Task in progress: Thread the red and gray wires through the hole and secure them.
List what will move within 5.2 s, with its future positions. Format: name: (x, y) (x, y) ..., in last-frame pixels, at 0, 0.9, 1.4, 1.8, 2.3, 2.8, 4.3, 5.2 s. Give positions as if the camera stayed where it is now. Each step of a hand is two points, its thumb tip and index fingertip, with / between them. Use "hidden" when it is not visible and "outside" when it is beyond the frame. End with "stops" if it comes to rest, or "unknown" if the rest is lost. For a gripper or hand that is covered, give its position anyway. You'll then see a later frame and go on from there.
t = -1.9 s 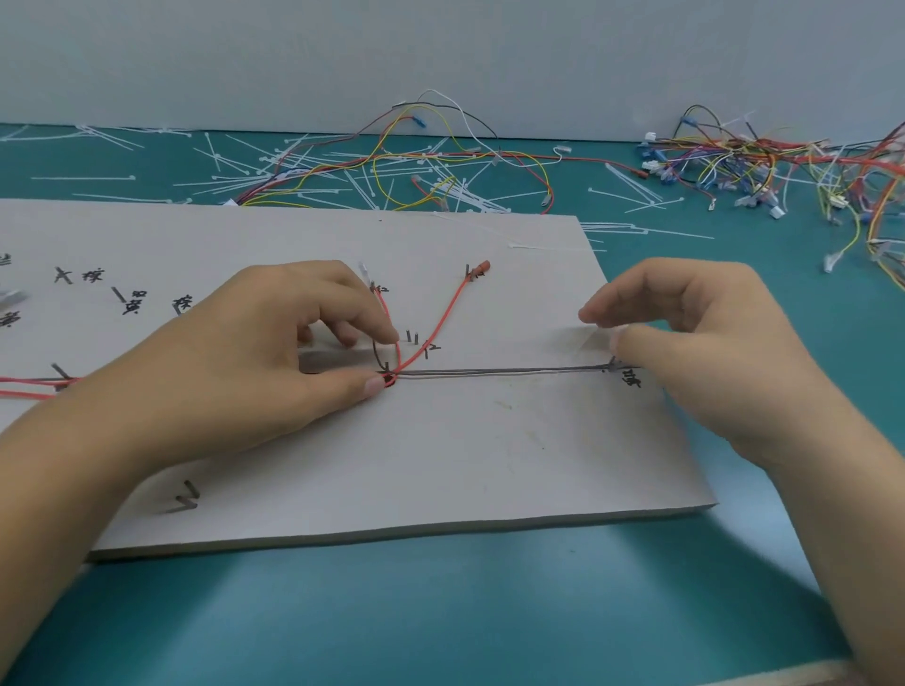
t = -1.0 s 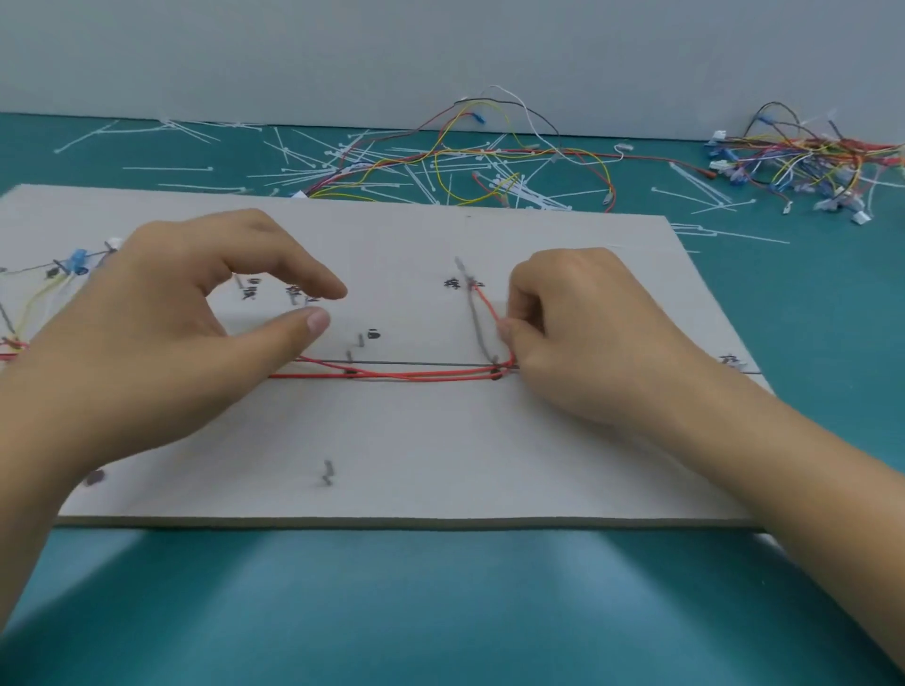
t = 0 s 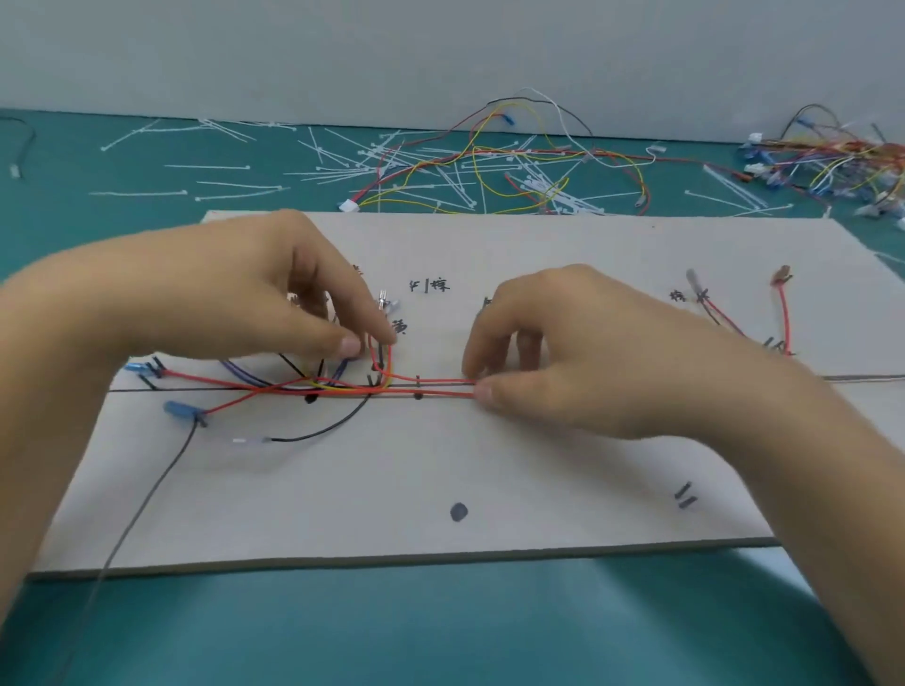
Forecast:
red wire bundle: (460, 388) (450, 393) (458, 392) (457, 397) (476, 395) (508, 392) (522, 393) (505, 378)
left hand: (385, 354)/(402, 329) (375, 370)/(384, 366) (365, 359)/(373, 363) (368, 382)/(373, 373) (380, 394)/(381, 374) (382, 399)/(377, 376) (481, 394)/(479, 403) (513, 383)/(506, 353)
right hand: (479, 385)/(476, 382) (472, 401)/(472, 404) (471, 393)/(463, 395) (484, 396)/(471, 403) (495, 395)/(495, 367) (704, 270)/(689, 263) (575, 385)/(553, 392) (512, 373)/(494, 369)

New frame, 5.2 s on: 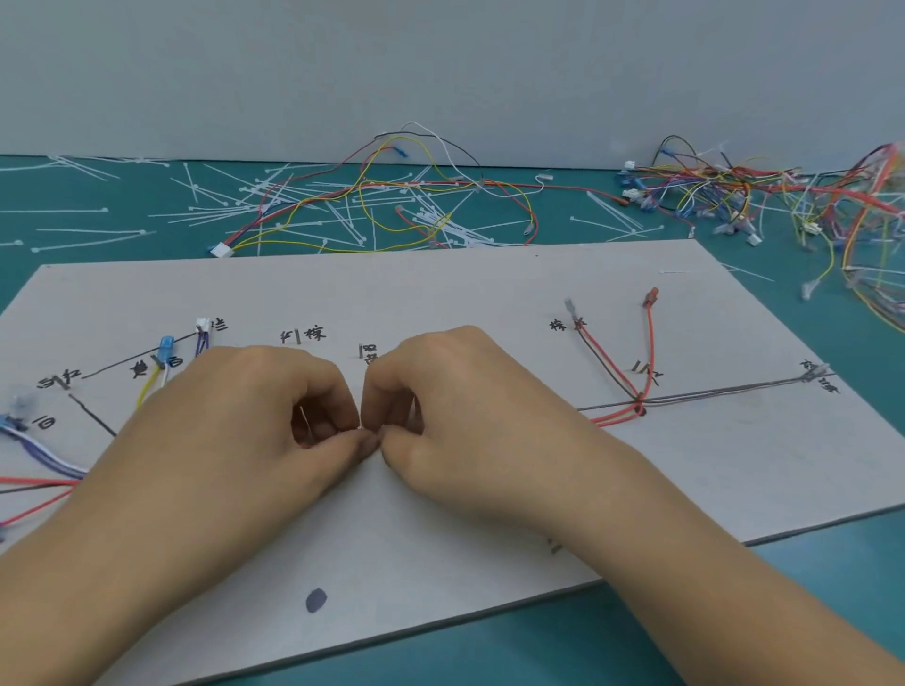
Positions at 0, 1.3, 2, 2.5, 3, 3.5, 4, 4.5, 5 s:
red wire bundle: (371, 437) (346, 445) (333, 450) (336, 448) (334, 447) (338, 446) (339, 448) (357, 445) (357, 447)
left hand: (370, 446)/(372, 408) (305, 455)/(321, 443) (303, 455)/(316, 411) (203, 400)/(236, 369) (204, 465)/(225, 441) (209, 458)/(226, 435) (190, 450)/(215, 420) (206, 474)/(241, 423) (237, 470)/(253, 437)
right hand: (381, 428)/(362, 426) (386, 425)/(358, 435) (354, 437)/(352, 441) (369, 428)/(363, 440) (367, 428)/(361, 439) (369, 428)/(363, 439) (369, 429)/(361, 445) (387, 426)/(373, 417) (401, 429)/(374, 438)

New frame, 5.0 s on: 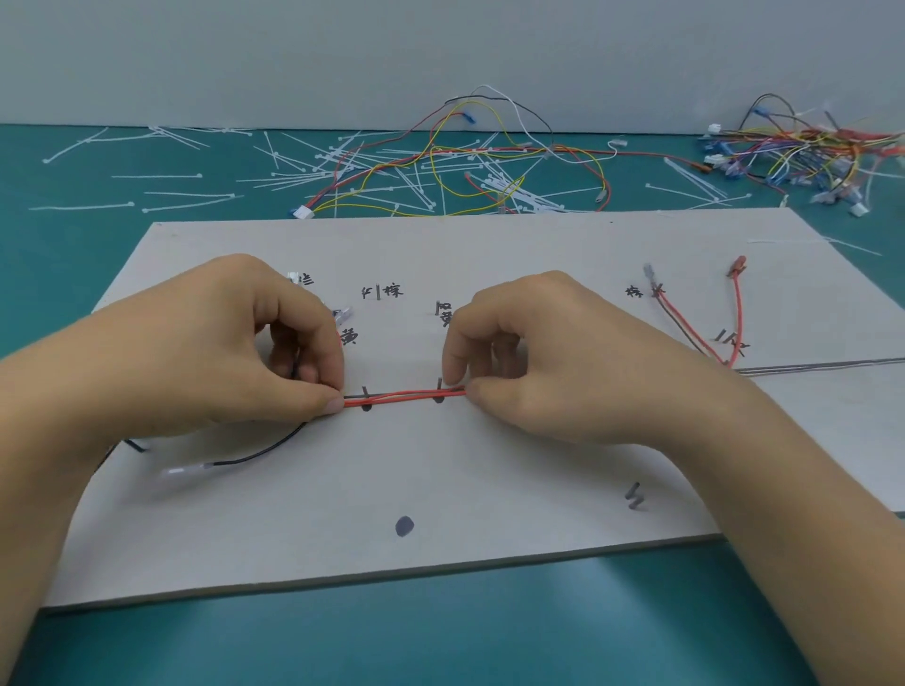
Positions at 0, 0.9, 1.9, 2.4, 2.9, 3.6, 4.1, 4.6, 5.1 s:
white wiring layout board: (474, 389) (491, 383) (491, 383) (459, 384) (415, 393) stops
red wire bundle: (438, 395) (455, 386) (511, 386) (416, 385) (395, 406) (526, 410) (309, 385) stops
left hand: (335, 405)/(344, 379) (457, 398)/(454, 381) (432, 389)/(431, 390) (323, 404)/(329, 379) (356, 386)/(338, 383) (512, 408)/(481, 380) (575, 402)/(531, 400) (580, 402)/(557, 377) (566, 403)/(585, 410)
right hand: (478, 381)/(455, 388) (465, 377)/(455, 379) (585, 362)/(596, 360) (534, 395)/(554, 376) (537, 310)/(551, 323) (578, 333)/(562, 301) (535, 297)/(528, 294) (550, 290)/(538, 296) (544, 284)/(539, 282)

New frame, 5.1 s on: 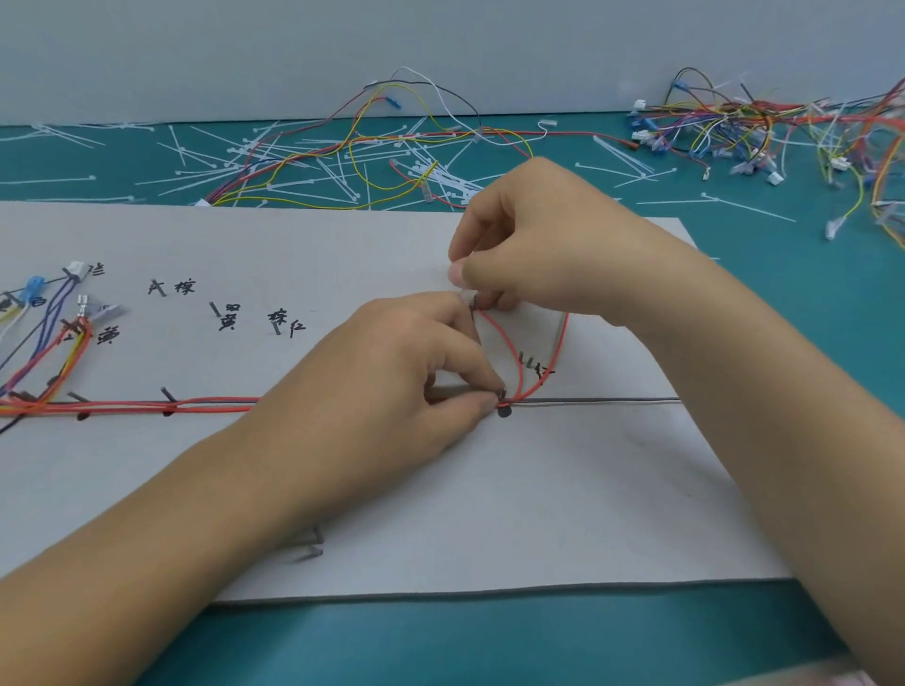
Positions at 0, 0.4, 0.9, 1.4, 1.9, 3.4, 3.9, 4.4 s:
white wiring layout board: (332, 399) (332, 399) (332, 399) (332, 399) (332, 399) (410, 417) (424, 424) (453, 399)
red wire bundle: (212, 405) (218, 405) (212, 405) (206, 406) (194, 406) (414, 417) (391, 450) (275, 449)
left hand: (490, 395)/(508, 401) (485, 398)/(507, 402) (485, 403)/(486, 391) (487, 400)/(500, 391) (477, 410)/(478, 395) (58, 280)/(116, 274) unknown
right hand: (465, 273)/(459, 271) (546, 401)/(543, 390) (549, 404)/(554, 412) (544, 400)/(523, 385) (496, 406)/(480, 382) (533, 371)/(557, 386) (423, 433)/(422, 416) (331, 452)/(317, 450)

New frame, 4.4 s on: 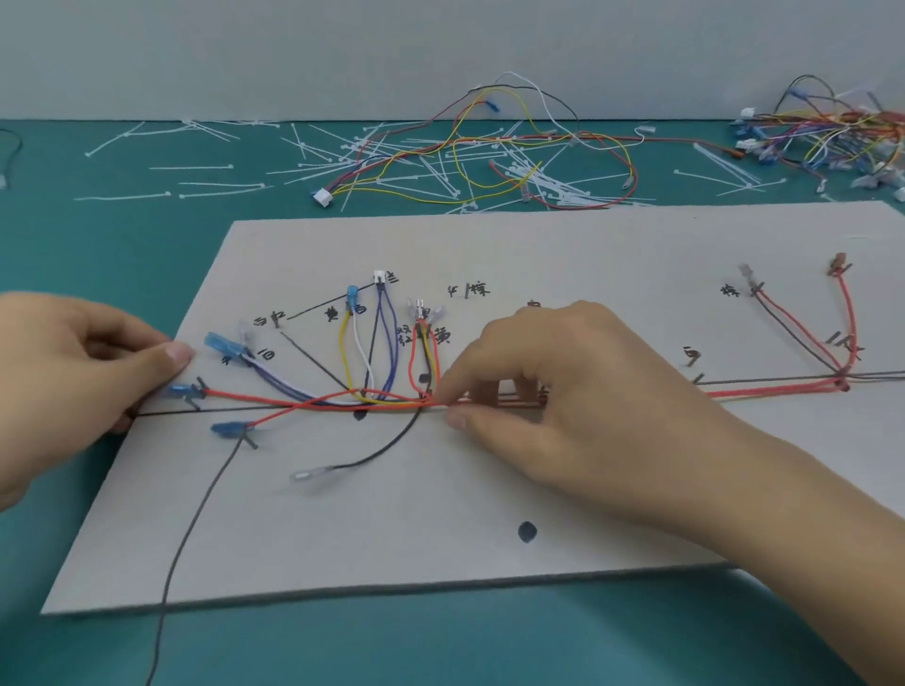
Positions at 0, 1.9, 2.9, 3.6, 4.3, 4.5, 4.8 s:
red wire bundle: (424, 402) (552, 395) (564, 392) stops
gray wire with blue connector: (172, 566) (360, 480) (417, 501) (388, 527) (469, 485) (513, 476) (576, 479)
left hand: (183, 359)/(172, 357) (282, 442)/(277, 412) (253, 422)/(265, 394) (217, 422)/(227, 404) (339, 427)/(357, 382) (501, 484)/(499, 466) (511, 459)/(511, 475)
right hand: (455, 416)/(441, 413) (347, 532)/(337, 464) (491, 509)/(467, 503) (468, 535)/(441, 522) (541, 507)/(545, 485) (546, 497)/(575, 465) (650, 498)/(645, 478)

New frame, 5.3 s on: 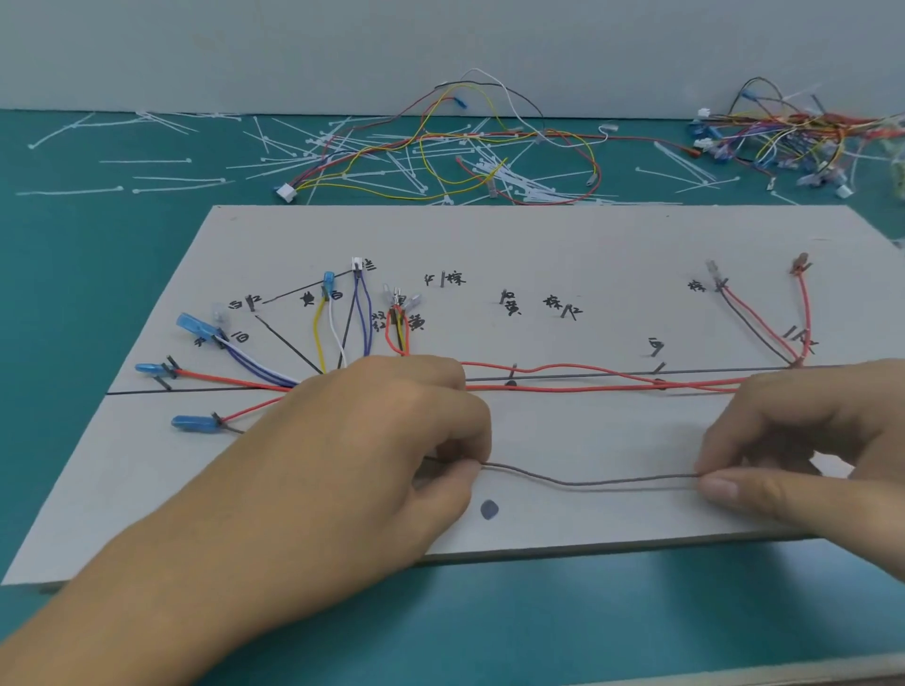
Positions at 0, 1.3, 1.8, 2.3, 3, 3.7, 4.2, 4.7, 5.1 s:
red wire bundle: (530, 379) (523, 377) (456, 390) (463, 388) (476, 387) (480, 383) (479, 389) (468, 395) (467, 397)
gray wire with blue connector: (552, 481) (463, 492) stops
left hand: (477, 458)/(480, 476) (396, 375)/(407, 366) (394, 382)/(405, 368) (384, 360)/(398, 349) (316, 408)/(337, 360) (299, 382)/(348, 368) (304, 372)/(355, 367) (318, 370)/(356, 371) (343, 377)/(377, 355)
right hand: (724, 479)/(717, 452) (484, 399)/(461, 351) (476, 376)/(459, 363) (496, 363)/(471, 364) (491, 361)/(467, 364) (499, 357)/(468, 346) (488, 364)/(461, 375) (492, 374)/(445, 387) (476, 379)/(460, 366)

